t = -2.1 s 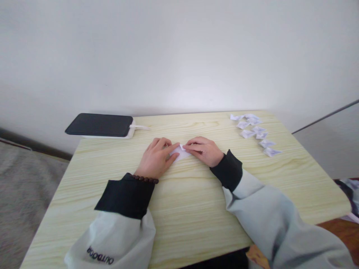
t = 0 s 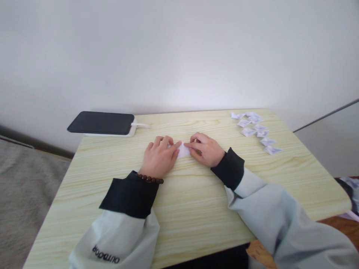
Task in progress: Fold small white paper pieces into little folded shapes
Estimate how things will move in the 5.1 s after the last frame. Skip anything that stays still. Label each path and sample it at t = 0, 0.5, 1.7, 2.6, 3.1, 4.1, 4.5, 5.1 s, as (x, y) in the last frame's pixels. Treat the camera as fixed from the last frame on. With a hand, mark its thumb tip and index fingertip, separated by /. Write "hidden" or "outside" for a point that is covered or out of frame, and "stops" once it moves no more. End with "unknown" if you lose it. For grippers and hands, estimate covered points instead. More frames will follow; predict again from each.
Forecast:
white folded paper: (183, 151) (182, 149) (182, 158) (180, 159) (186, 161) (185, 160) (190, 158) (188, 160)
left hand: (178, 151)/(181, 143) (179, 149)/(179, 142) (181, 147)/(180, 154) (181, 150)/(180, 155) (182, 152)/(182, 157) (182, 151)/(181, 157) (180, 151)/(181, 156) (182, 155)/(187, 155)
right hand: (190, 149)/(184, 146) (191, 146)/(189, 143) (188, 149)/(187, 153) (198, 150)/(192, 154) (190, 152)/(190, 156) (195, 148)/(192, 154) (195, 147)/(196, 153) (192, 149)/(192, 152)

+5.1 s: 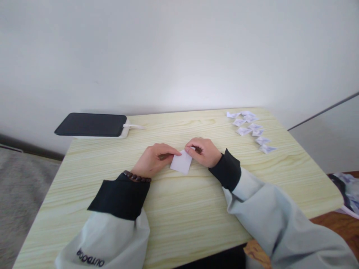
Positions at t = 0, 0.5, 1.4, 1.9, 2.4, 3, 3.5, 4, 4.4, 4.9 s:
white folded paper: (182, 162) (180, 161) (179, 159) (180, 159) (179, 163) (175, 159) (177, 165) (177, 165) (180, 165) (184, 163)
left hand: (176, 157)/(181, 157) (172, 153)/(180, 154) (171, 151)/(178, 151) (173, 152)/(176, 153) (179, 155)/(178, 158) (174, 151)/(175, 155) (174, 155)/(175, 161) (176, 156)/(178, 160) (173, 156)/(175, 161) (177, 156)/(183, 155)

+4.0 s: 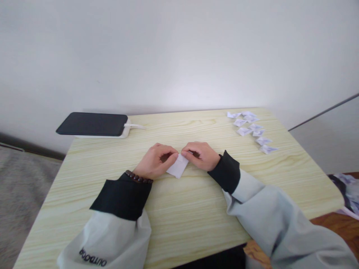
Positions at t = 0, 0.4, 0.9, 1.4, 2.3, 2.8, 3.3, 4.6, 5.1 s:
white folded paper: (178, 164) (181, 164) (185, 163) (187, 165) (182, 143) stops
left hand: (177, 155)/(179, 160) (173, 156)/(175, 161) (178, 156)/(184, 155) (182, 160)/(184, 162) (177, 155)/(182, 153) (176, 155)/(180, 153) (178, 158)/(184, 152) stops
right hand: (183, 154)/(184, 158) (188, 153)/(188, 157) (187, 153)/(186, 155) (186, 154)/(186, 156) (187, 146)/(189, 148) (188, 145)/(191, 147) stops

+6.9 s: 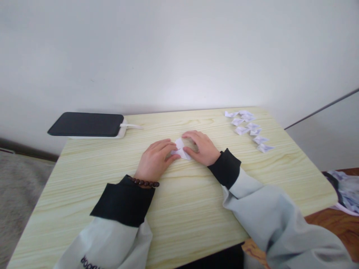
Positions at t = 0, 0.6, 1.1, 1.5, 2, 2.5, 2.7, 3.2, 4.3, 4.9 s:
left hand: (178, 155)/(178, 150) (172, 149)/(170, 148) (175, 151)/(172, 147) (175, 151)/(173, 150) (175, 152)/(173, 150) (176, 152)/(173, 149) (176, 152)/(173, 146) (175, 153)/(175, 147) (175, 152)/(175, 148) (175, 153)/(178, 148)
right hand: (185, 149)/(182, 139) (181, 153)/(179, 145) (183, 147)/(181, 149) (182, 145)/(181, 147) (183, 147)/(178, 148) (184, 149)/(178, 152) (186, 149)/(179, 151) (187, 150)/(178, 151) (187, 151)/(182, 153) (188, 152)/(182, 154)

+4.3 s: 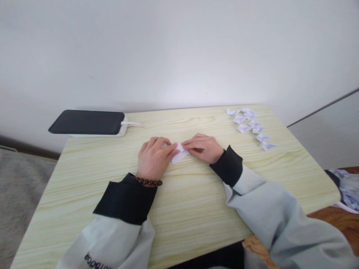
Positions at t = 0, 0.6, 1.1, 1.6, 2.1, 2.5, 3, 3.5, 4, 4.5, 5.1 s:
left hand: (177, 150)/(176, 146) (177, 151)/(179, 146) (177, 151)/(178, 146) (177, 151)/(179, 147) (177, 150)/(178, 148) (174, 147)/(172, 140) (176, 146)/(173, 145) (179, 148)/(178, 153) (178, 147)/(175, 151) (175, 145)/(176, 151) (181, 151)/(177, 155)
right hand: (188, 149)/(183, 151) (189, 150)/(183, 152) (190, 150)/(183, 153) (189, 151)/(180, 149) (196, 150)/(191, 150) (184, 143)/(183, 139) (185, 144)/(184, 147) (182, 148)/(183, 152) (184, 146)/(184, 151) (184, 146)/(185, 151) (186, 143)/(187, 150)

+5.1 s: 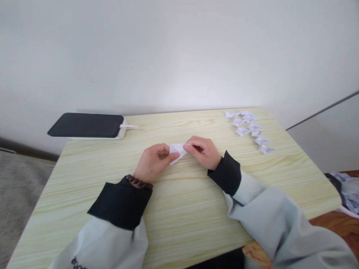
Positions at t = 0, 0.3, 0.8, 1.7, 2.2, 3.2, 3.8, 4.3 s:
left hand: (180, 154)/(176, 159) (180, 154)/(177, 158) (178, 150)/(177, 154) (174, 148)/(169, 142) (171, 148)/(172, 141) (170, 150)/(168, 142) (171, 150)/(170, 147) (174, 152)/(176, 149)
right hand: (185, 147)/(186, 153) (183, 149)/(186, 154) (182, 150)/(186, 154) (182, 151)/(183, 147) (186, 147)/(179, 146) (184, 149)/(179, 145) (184, 150)/(179, 145) (184, 150)/(180, 149)

